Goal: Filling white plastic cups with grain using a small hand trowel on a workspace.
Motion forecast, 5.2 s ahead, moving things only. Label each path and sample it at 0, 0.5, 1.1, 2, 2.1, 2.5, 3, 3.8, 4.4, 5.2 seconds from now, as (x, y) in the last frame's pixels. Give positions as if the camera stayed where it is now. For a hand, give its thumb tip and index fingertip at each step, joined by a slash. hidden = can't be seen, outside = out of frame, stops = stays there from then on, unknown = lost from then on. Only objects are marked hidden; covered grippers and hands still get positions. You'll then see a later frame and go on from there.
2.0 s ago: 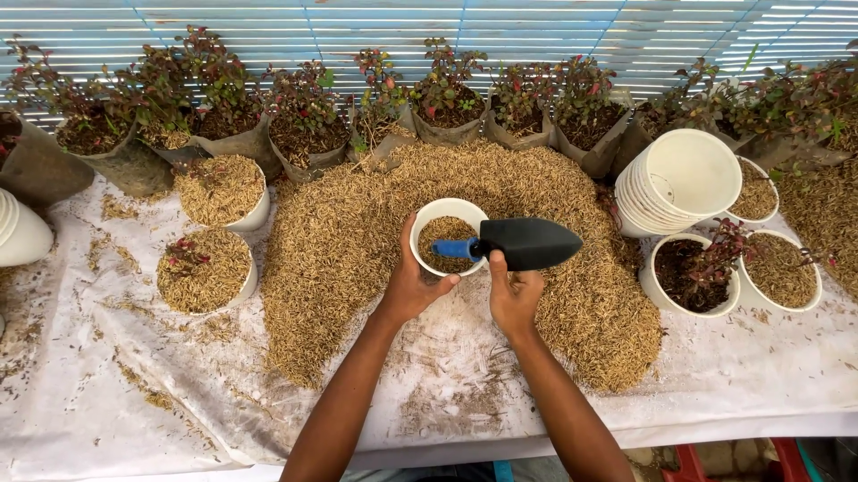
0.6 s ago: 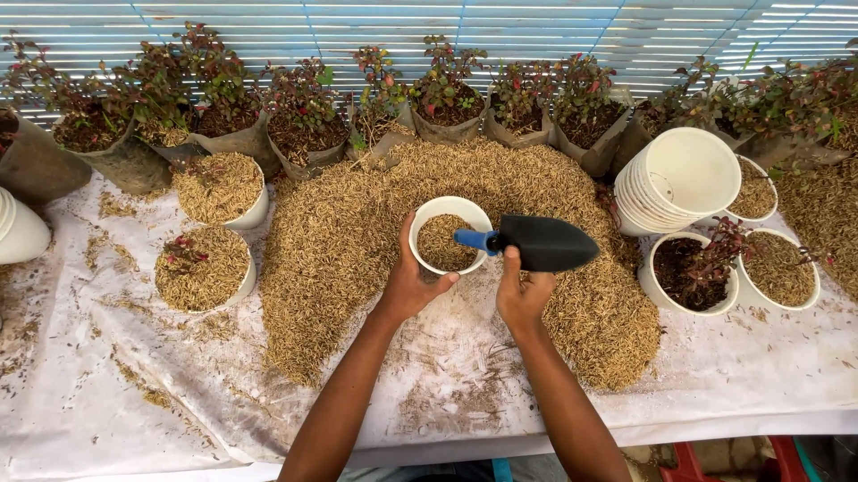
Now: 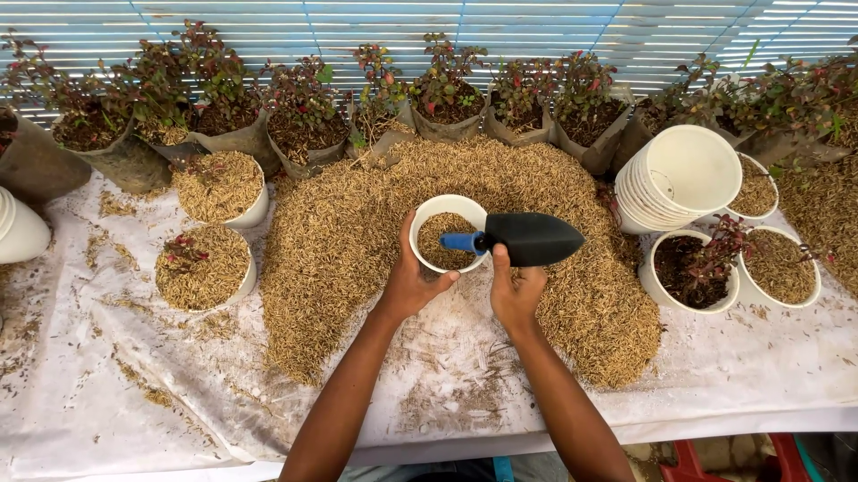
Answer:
black hand trowel with blue handle: (515, 240) (499, 247) (484, 248) (517, 239) (524, 244) (510, 242) (507, 240) (492, 248) stops
right hand: (497, 249)/(493, 240) (481, 257)/(476, 248) (470, 252)/(464, 238) (501, 251)/(500, 237) (505, 252)/(505, 236) (495, 255)/(490, 244) (497, 257)/(493, 247) (474, 259)/(472, 245) stops

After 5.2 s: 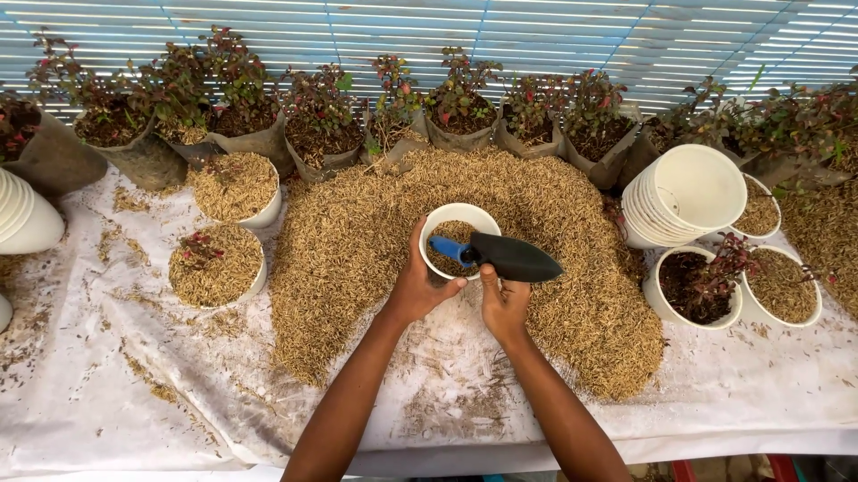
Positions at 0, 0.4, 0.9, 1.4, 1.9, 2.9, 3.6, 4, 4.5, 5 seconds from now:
black hand trowel with blue handle: (497, 257) (504, 251) (511, 253) (532, 255) (520, 254) (509, 259) (501, 259) (510, 263) (503, 261) (510, 248)
right hand: (483, 268)/(484, 249) (490, 261)/(492, 241) (501, 271)/(496, 259) (515, 268)/(514, 255) (503, 265)/(503, 251) (484, 265)/(490, 253) (477, 269)/(479, 258) (487, 271)/(487, 255) (483, 268)/(484, 251) (491, 254)/(492, 240)

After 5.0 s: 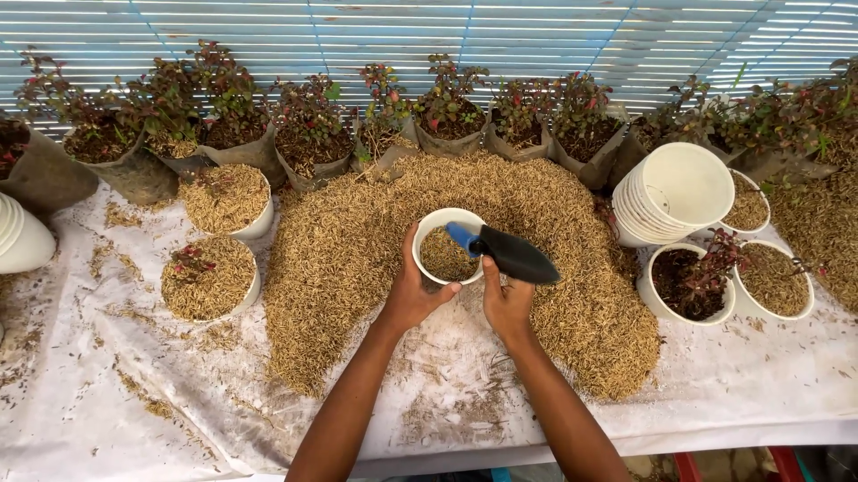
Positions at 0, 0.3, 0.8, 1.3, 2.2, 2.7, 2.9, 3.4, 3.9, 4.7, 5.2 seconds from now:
black hand trowel with blue handle: (503, 252) (516, 248) (517, 235) (508, 242) (491, 249) (512, 245) (499, 246) (529, 244) (528, 244) (502, 242) (496, 245)
right hand: (484, 258)/(485, 244) (496, 255)/(497, 244) (500, 247)/(501, 232) (494, 257)/(486, 247) (475, 267)/(468, 257) (498, 262)/(491, 252) (483, 263)/(475, 255) (510, 259)/(505, 246) (507, 258)/(503, 245) (483, 253)/(481, 240) (477, 258)/(473, 245)

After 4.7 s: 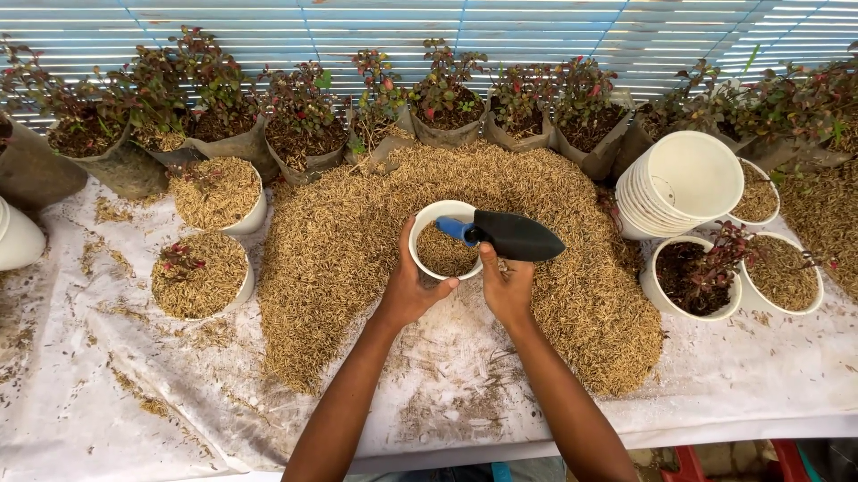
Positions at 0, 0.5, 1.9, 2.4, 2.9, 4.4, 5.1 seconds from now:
black hand trowel with blue handle: (501, 236) (495, 240) (515, 237) (500, 241) (514, 238) (526, 234) (497, 244)
right hand: (482, 248)/(480, 234) (475, 253)/(471, 239) (498, 252)/(489, 240) (481, 258)/(476, 246) (499, 256)/(493, 245) (504, 245)/(504, 230) (478, 254)/(475, 243)

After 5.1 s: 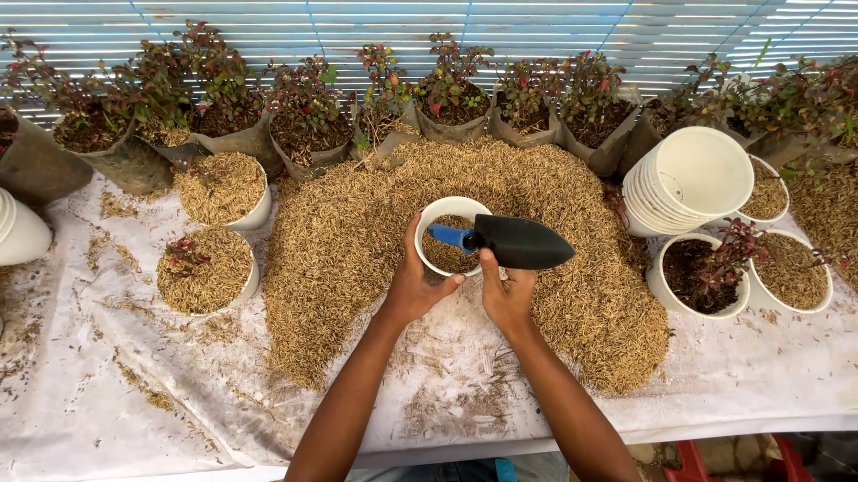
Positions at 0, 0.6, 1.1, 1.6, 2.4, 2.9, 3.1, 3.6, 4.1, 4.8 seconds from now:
black hand trowel with blue handle: (503, 241) (508, 238) (523, 239) (524, 234) (538, 232) (557, 220) (531, 257) (525, 282) (508, 252) (498, 237)
right hand: (484, 251)/(481, 240) (495, 252)/(488, 238) (506, 256)/(499, 241) (506, 248)/(501, 234) (520, 246)/(519, 232) (569, 229)/(552, 215) (538, 286)/(526, 260) (528, 321)/(530, 302) (509, 275)/(505, 251) (519, 277)/(513, 247)

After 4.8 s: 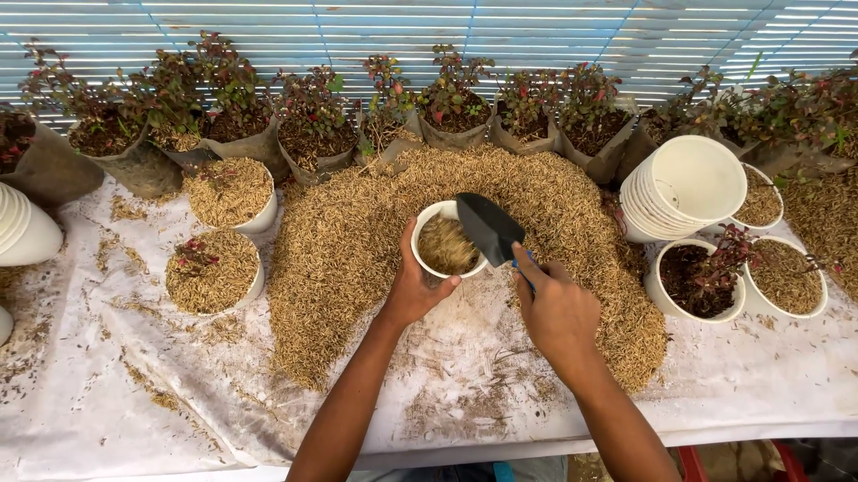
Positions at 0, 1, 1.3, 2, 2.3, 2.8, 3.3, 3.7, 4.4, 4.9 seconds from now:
black hand trowel with blue handle: (499, 241) (507, 260) (527, 255) (509, 206) (507, 210) (569, 224) (544, 238) (538, 240) (522, 245) (523, 252)
right hand: (520, 280)/(513, 251) (512, 283)/(512, 262) (540, 291)/(539, 269) (517, 249)/(523, 220) (524, 233)/(502, 231) (528, 237)/(531, 217) (513, 241)/(510, 238) (512, 243)/(512, 231) (491, 244)/(491, 240) (494, 256)/(485, 261)

